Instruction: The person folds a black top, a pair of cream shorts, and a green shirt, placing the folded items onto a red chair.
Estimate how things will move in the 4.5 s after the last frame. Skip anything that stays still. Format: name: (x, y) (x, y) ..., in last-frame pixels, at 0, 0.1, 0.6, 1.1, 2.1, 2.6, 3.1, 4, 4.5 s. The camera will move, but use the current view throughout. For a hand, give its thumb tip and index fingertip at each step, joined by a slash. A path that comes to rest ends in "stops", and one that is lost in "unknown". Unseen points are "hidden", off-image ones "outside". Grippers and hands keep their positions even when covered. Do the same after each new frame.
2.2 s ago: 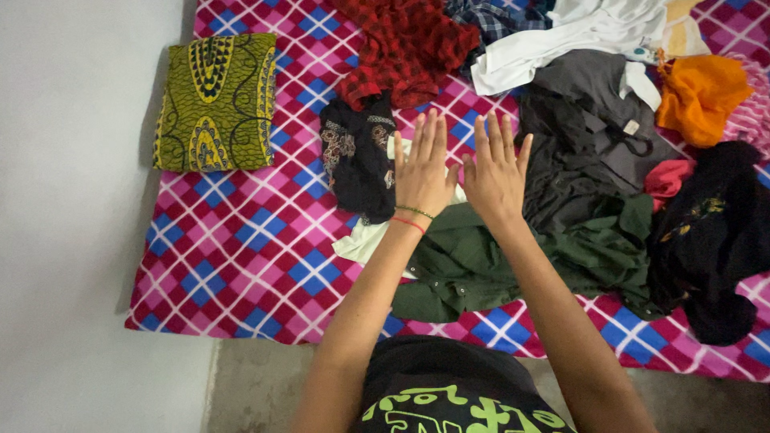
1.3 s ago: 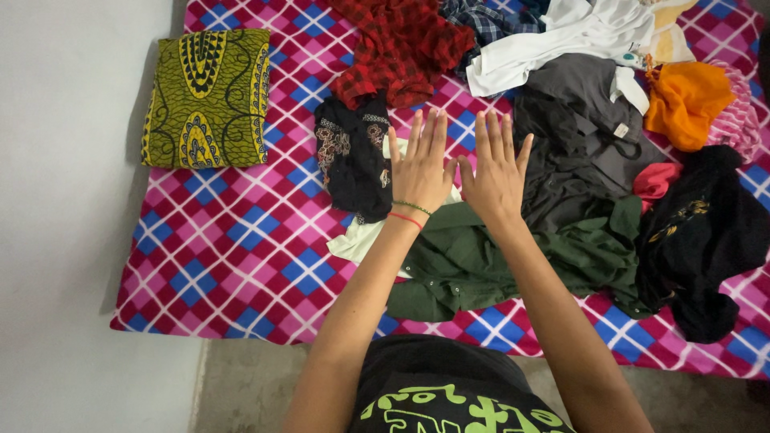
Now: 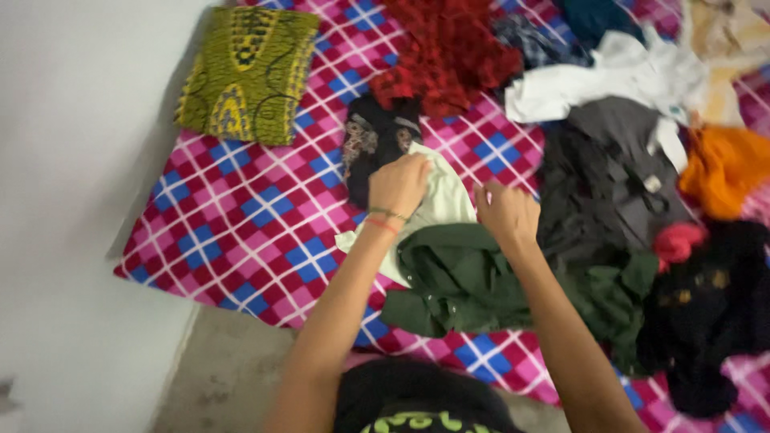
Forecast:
black embroidered top: (377, 147) (377, 147) (377, 147) (378, 155) (400, 169) (408, 177) (406, 158) (429, 102) (419, 116)
left hand: (429, 163)/(422, 166) (386, 164)/(385, 165) (357, 191)/(358, 168) (359, 200)/(368, 192) (334, 229)/(335, 217) (362, 234)/(363, 233) (364, 201)/(363, 202) (354, 73)/(357, 64) (373, 46)/(368, 47)
right hand: (475, 183)/(487, 187) (464, 185)/(473, 181) (401, 189)/(404, 181) (394, 208)/(413, 191) (446, 227)/(463, 211) (422, 229)/(434, 232) (444, 208)/(452, 206) unknown

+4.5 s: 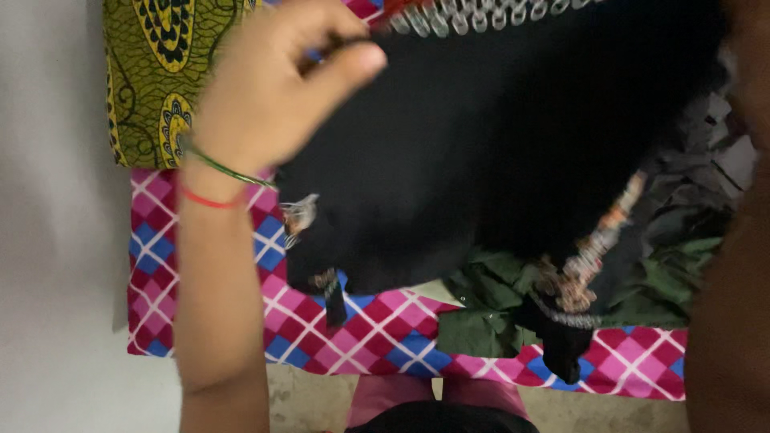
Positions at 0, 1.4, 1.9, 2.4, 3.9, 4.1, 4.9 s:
black embroidered top: (493, 150) (517, 140) (512, 178) (569, 30) (463, 122) (471, 121) (481, 118)
left hand: (383, 75)/(367, 69) (531, 108)/(510, 115) (342, 129)/(345, 101) (364, 28)/(357, 4) (365, 151)/(358, 144) (329, 156)/(336, 149) (396, 128)/(383, 107)

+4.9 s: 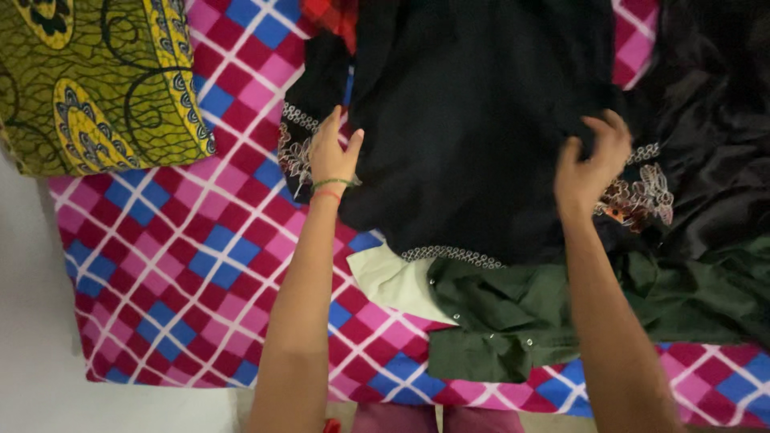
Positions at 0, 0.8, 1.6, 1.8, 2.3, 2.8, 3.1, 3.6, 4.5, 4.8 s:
black embroidered top: (469, 114) (481, 103) (493, 83) (471, 79) (459, 87) (480, 85) (457, 88) (444, 94) (445, 81) (445, 88)
left hand: (359, 130)/(339, 104) (403, 51)/(400, 17) outside (432, 106)/(430, 63) (467, 219)/(473, 188) (552, 223)/(553, 187) (426, 193)/(449, 179) (389, 214)/(406, 205) (386, 207)/(401, 196) (380, 205)/(397, 193)
right hand: (579, 141)/(595, 120) (565, 17)/outside (599, 22)/outside (606, 97)/(633, 64) (694, 172)/(712, 175) (642, 169)/(683, 149) (460, 256)/(458, 218) (564, 106)/(576, 77) outside (503, 22)/outside

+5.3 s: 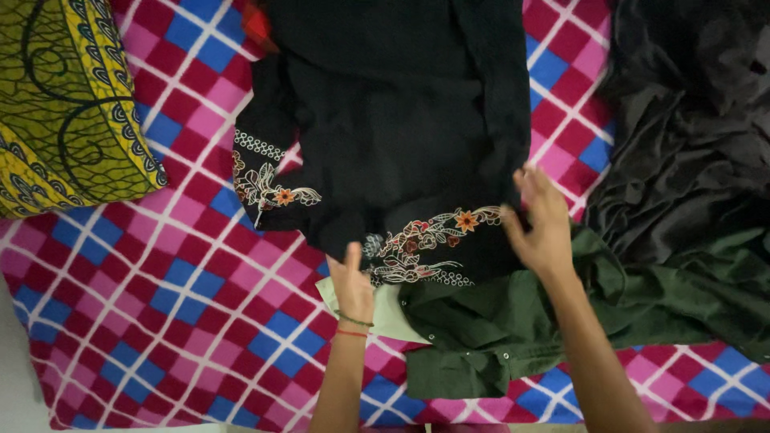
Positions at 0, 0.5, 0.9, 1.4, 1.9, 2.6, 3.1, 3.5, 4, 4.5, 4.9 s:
black embroidered top: (403, 120) (406, 135) (406, 140) (416, 155) (413, 161) (407, 153) (408, 156) (398, 161) (392, 164) (406, 159) (397, 142)
left hand: (345, 246)/(341, 233) (345, 252)/(335, 228) (361, 256)/(327, 240) (410, 267)/(376, 228) (430, 283)/(396, 237) (423, 204)/(402, 165) (460, 242)/(459, 222) (457, 160)/(441, 132) (448, 113)/(456, 92) (433, 105)/(436, 72) (429, 151)/(431, 112)
right hand: (503, 210)/(518, 173) (534, 275)/(542, 261) (531, 293)/(537, 282) (441, 248)/(439, 230) (426, 268)/(422, 238) (504, 96)/(506, 80) (497, 214)/(517, 193) (487, 248)/(499, 223) (484, 248)/(496, 224) (515, 146)/(520, 131) (496, 64)/(499, 51)

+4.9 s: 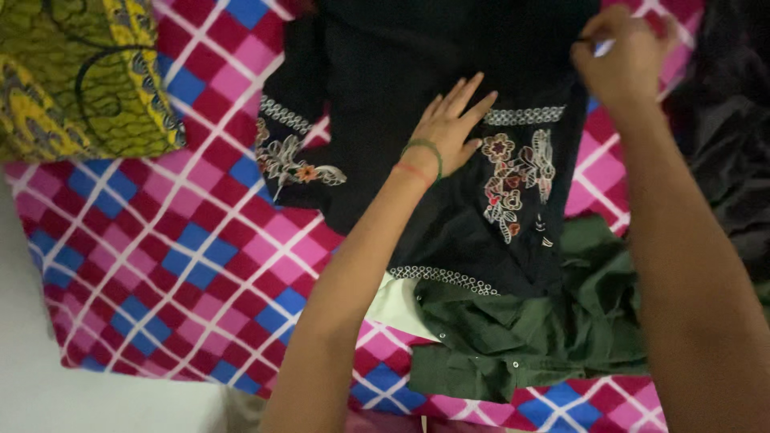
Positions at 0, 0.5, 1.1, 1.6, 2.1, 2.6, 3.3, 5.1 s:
black embroidered top: (445, 126) (446, 127) (444, 134) (447, 138) (439, 151) (447, 144) (470, 136) (468, 136)
left hand: (478, 143)/(491, 99) (296, 186)/(283, 175) (264, 173)/(270, 169) (271, 178)/(294, 176) (359, 219)/(331, 190) (370, 256)/(361, 237) (370, 242)/(361, 245) (419, 67)/(419, 41)
right hand: (578, 56)/(587, 41) (446, 210)/(447, 189) (401, 282)/(397, 270) (380, 248)/(385, 241) (346, 143)/(340, 123) (459, 170)/(464, 132) (540, 202)/(551, 188) (507, 205)/(508, 185)

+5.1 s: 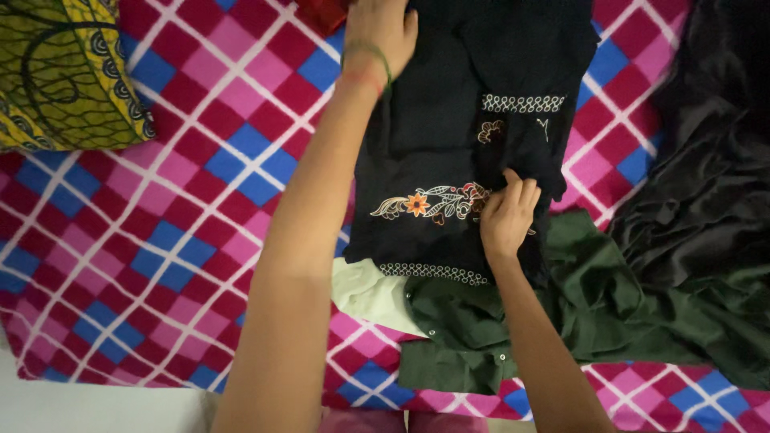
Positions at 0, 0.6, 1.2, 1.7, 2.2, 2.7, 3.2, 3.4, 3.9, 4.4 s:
black embroidered top: (463, 114) (468, 110) (461, 112) (463, 119) (469, 123) (478, 143) (483, 149) (485, 151) (480, 157) (465, 209)
left hand: (411, 30)/outside (389, 255)/(385, 224) (397, 263)/(395, 223) (428, 260)/(438, 239) (403, 248)/(411, 224) (390, 243)/(371, 214) (381, 295)/(353, 258) (369, 285)/(349, 258) (372, 275)/(358, 261) (340, 349)/(329, 333)
right hand: (505, 192)/(508, 171) (596, 221)/(610, 208) (664, 223)/(690, 206) (645, 297)/(652, 281) (575, 89)/(609, 59) (459, 130)/(457, 105) (506, 321)/(537, 288) (554, 300)/(572, 284) (546, 306)/(550, 282) (546, 372)/(548, 339)

